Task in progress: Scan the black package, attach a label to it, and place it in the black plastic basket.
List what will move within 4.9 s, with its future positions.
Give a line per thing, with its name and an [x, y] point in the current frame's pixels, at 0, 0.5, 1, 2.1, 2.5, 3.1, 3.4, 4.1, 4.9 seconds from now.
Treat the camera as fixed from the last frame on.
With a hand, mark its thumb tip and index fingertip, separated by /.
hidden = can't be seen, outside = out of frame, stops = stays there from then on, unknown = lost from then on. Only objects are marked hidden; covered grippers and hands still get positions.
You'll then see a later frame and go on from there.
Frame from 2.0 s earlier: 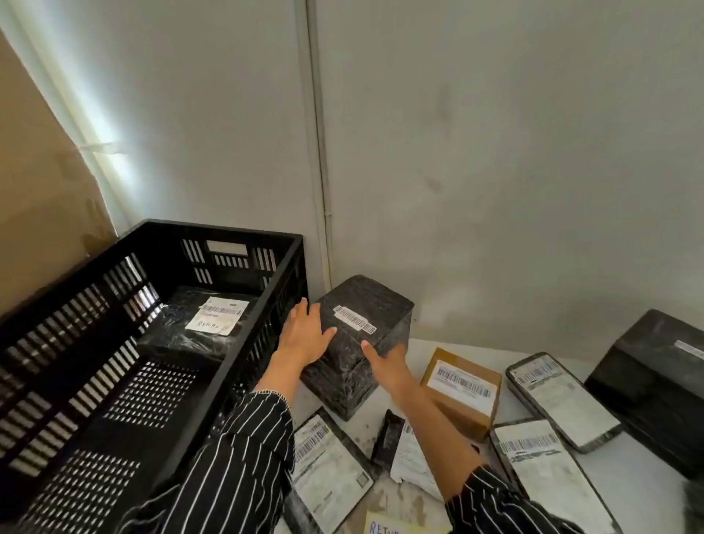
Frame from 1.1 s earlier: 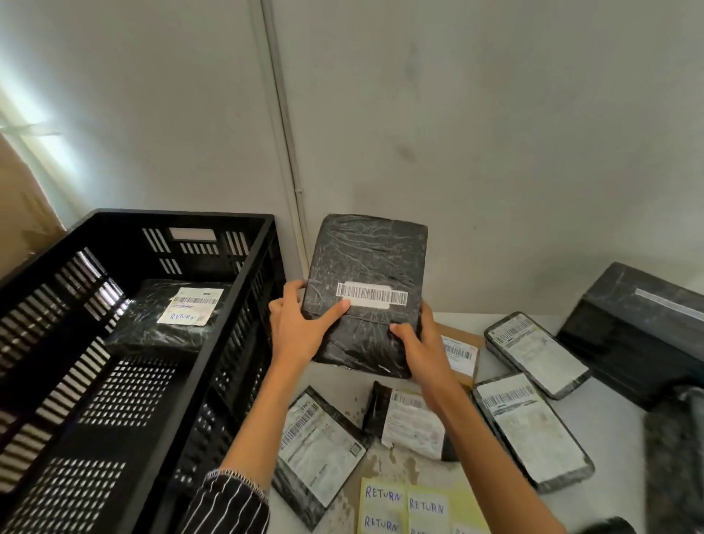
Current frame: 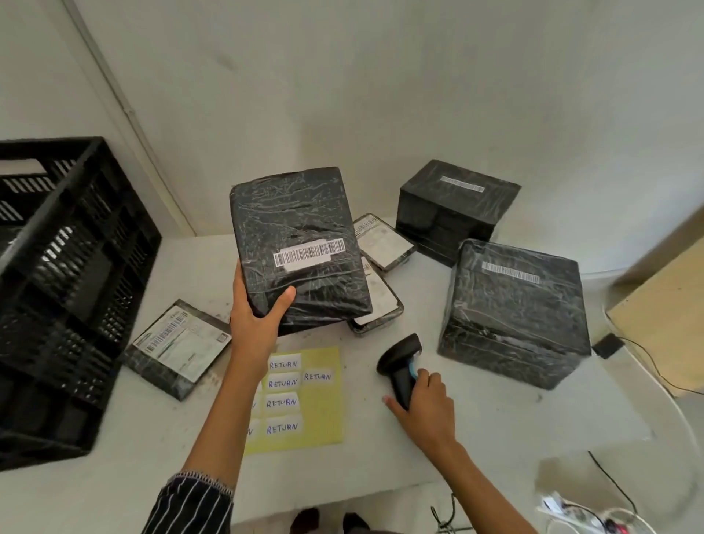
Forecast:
black wrapped package with barcode: [300, 249] [290, 224] [240, 221] [239, 224] [239, 222] [242, 239] [214, 241] [206, 232] [203, 230]
black handheld barcode scanner: [400, 369] [386, 337] [287, 286] [275, 299] [281, 300] [402, 386] [431, 405] stops
left hand: [293, 286]/[250, 254] [273, 264]/[227, 227] [228, 261]/[179, 236] [223, 268]/[175, 245] [223, 264]/[174, 242] [224, 272]/[178, 249] [193, 260]/[149, 248] [169, 226]/[149, 221] [248, 399]/[238, 367]
right hand: [386, 392]/[416, 375] [371, 361]/[382, 351] [258, 312]/[264, 311] [224, 323]/[229, 319] [223, 326]/[230, 321] [383, 412]/[396, 391] [326, 370]/[347, 334] [222, 231]/[235, 216] [259, 384]/[268, 377]

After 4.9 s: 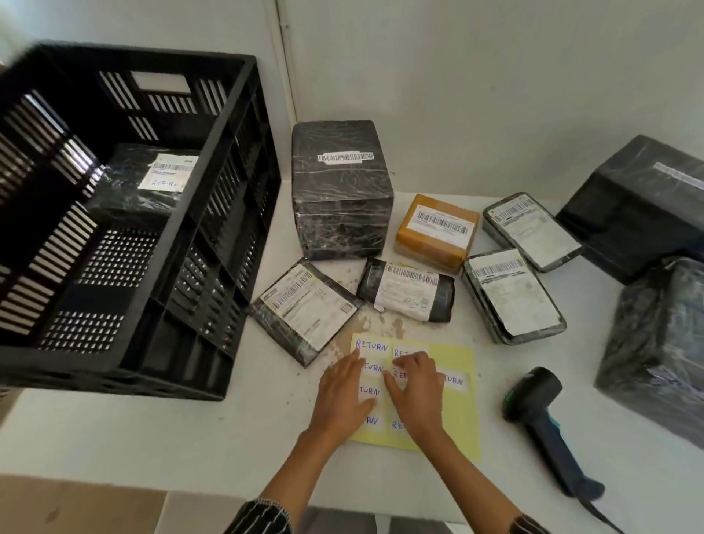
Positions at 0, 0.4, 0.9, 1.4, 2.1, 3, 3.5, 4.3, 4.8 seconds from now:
white RETURN label: [372, 367] [372, 367] [374, 390] [369, 226] [343, 176] [338, 188] stops
left hand: [377, 388]/[365, 349] [373, 395]/[379, 341] [368, 396]/[380, 340] [343, 211]/[356, 229] [327, 169]/[323, 167] [325, 196]/[316, 182] [318, 193]/[318, 173] [329, 200]/[315, 191] [318, 179]/[278, 172]
right hand: [385, 372]/[393, 365] [386, 373]/[387, 373] [391, 385]/[388, 383] [376, 229]/[387, 224] [356, 164]/[359, 169] [358, 183]/[364, 166] [355, 183]/[362, 167] [358, 198]/[361, 197] [362, 178]/[365, 177]

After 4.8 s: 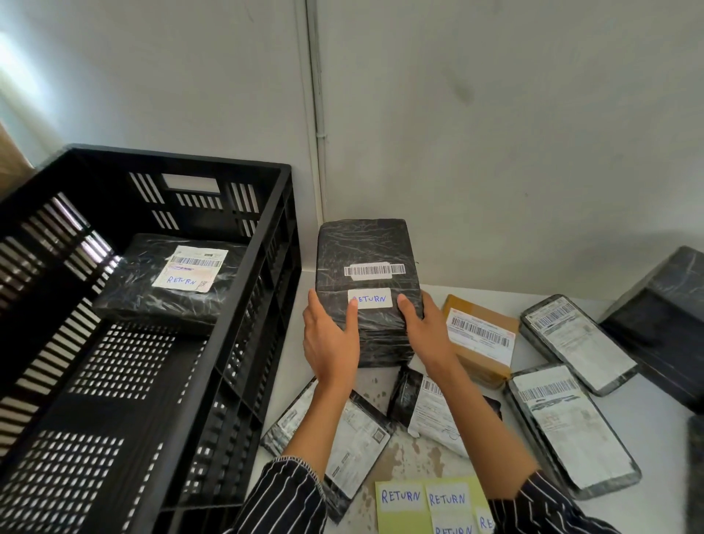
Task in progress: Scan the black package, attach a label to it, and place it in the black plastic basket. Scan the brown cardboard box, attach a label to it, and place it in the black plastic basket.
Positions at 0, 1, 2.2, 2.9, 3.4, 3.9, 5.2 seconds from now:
black wrapped package with barcode: [367, 288] [206, 13] [155, 241] [166, 237] [151, 228] [152, 225] [151, 218]
white RETURN label: [370, 298] [207, 171] [166, 231] [175, 219] [160, 200] stops

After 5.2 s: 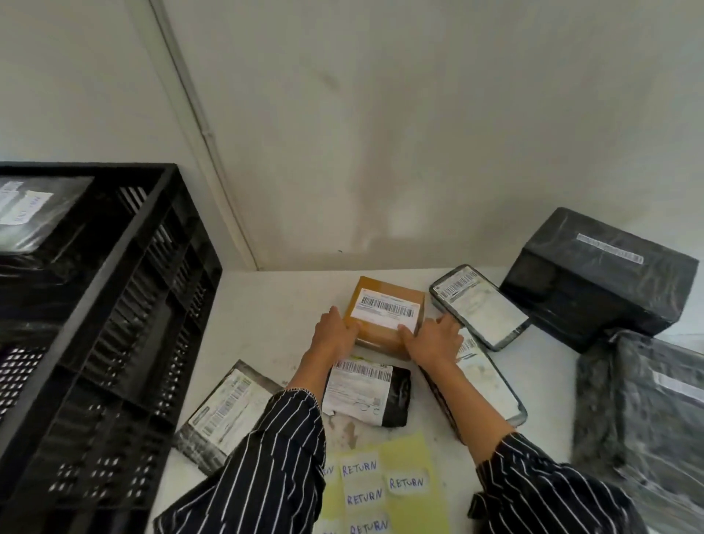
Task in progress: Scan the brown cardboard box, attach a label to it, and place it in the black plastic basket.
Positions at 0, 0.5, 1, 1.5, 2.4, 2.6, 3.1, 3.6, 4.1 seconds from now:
black handheld barcode scanner: hidden [510, 528] [510, 528] outside [415, 485] [390, 474] [381, 476] [378, 494] [410, 473]
brown cardboard box: [385, 315] [382, 312] [393, 357] [399, 388] [368, 325] [358, 309] [353, 301] [356, 301] [348, 311]
left hand: [359, 319]/[337, 308] [355, 318]/[337, 308] [355, 376]/[343, 355] [364, 407]/[350, 381] [336, 357]/[319, 340] [328, 343]/[312, 328] [324, 337]/[306, 321] [326, 335]/[307, 318] [319, 343]/[301, 328]
right hand: [402, 323]/[423, 322] [402, 336]/[417, 317] [429, 406]/[450, 370] outside/[543, 510] [382, 489]/[391, 497] [354, 483]/[365, 489] [341, 485]/[353, 491] [340, 494]/[348, 508] [383, 497]/[399, 471]

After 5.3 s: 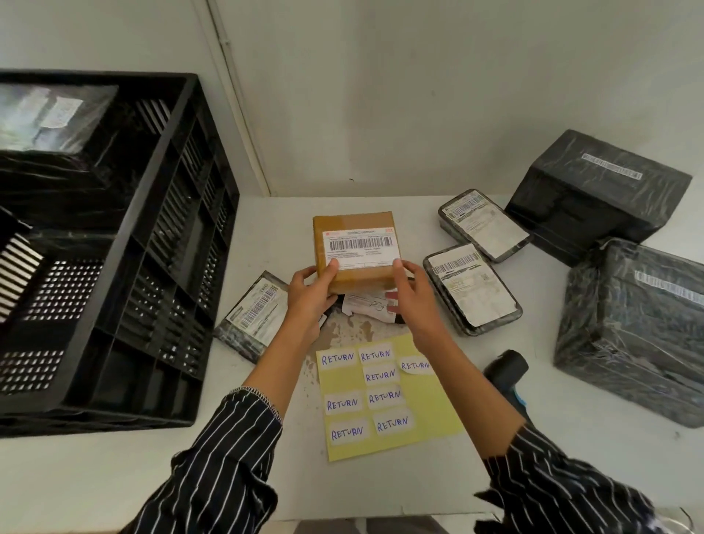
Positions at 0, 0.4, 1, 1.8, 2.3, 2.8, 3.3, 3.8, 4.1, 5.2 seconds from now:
brown cardboard box: [357, 251] [347, 214] [343, 224] stops
white RETURN label: [376, 353] [376, 353] [376, 353] [371, 353] [428, 326] [359, 263] [342, 225] stops
left hand: [335, 261]/[321, 266] [326, 225]/[316, 233] [329, 266]/[330, 256] [347, 398]/[350, 366] [349, 364]/[352, 344] [361, 259]/[354, 259] [333, 220]/[326, 218] [330, 225]/[324, 221] [329, 227]/[323, 224] [329, 237]/[321, 226]
right hand: [394, 261]/[397, 261] [375, 221]/[382, 219] [380, 281]/[380, 276] [373, 360]/[374, 362] [438, 321]/[436, 324] [356, 276]/[355, 271] [347, 222]/[355, 218] [353, 215]/[357, 221] [353, 217]/[358, 223] [347, 231]/[360, 214]

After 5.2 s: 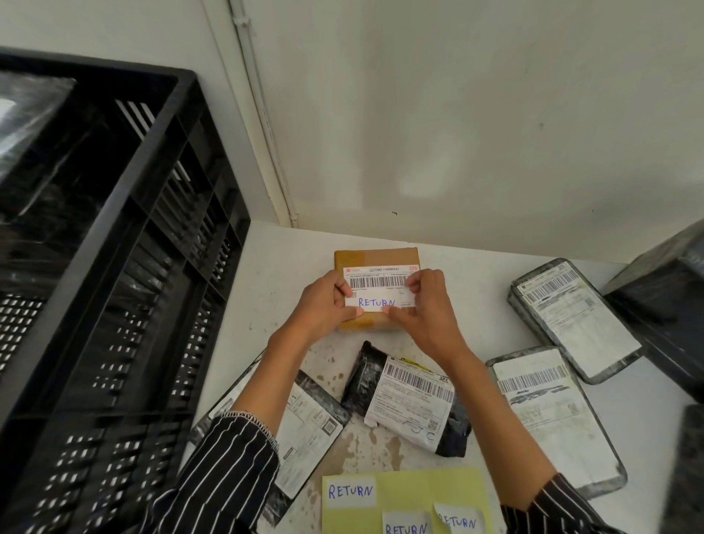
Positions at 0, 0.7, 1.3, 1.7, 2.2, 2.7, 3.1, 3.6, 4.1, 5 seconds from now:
brown cardboard box: [377, 286] [378, 283] [379, 286] [384, 289] [24, 337] outside outside outside outside hidden
white RETURN label: [376, 303] [376, 295] [383, 305] [389, 356] hidden hidden outside outside outside hidden
left hand: [358, 312]/[350, 295] [376, 286]/[338, 262] [368, 299]/[333, 261] [351, 303]/[307, 249] outside outside outside outside outside outside
right hand: [384, 307]/[406, 285] [380, 287]/[409, 270] [396, 303]/[415, 277] [411, 317]/[439, 268] [167, 370]/[247, 203] outside outside outside outside [201, 378]/[190, 367]

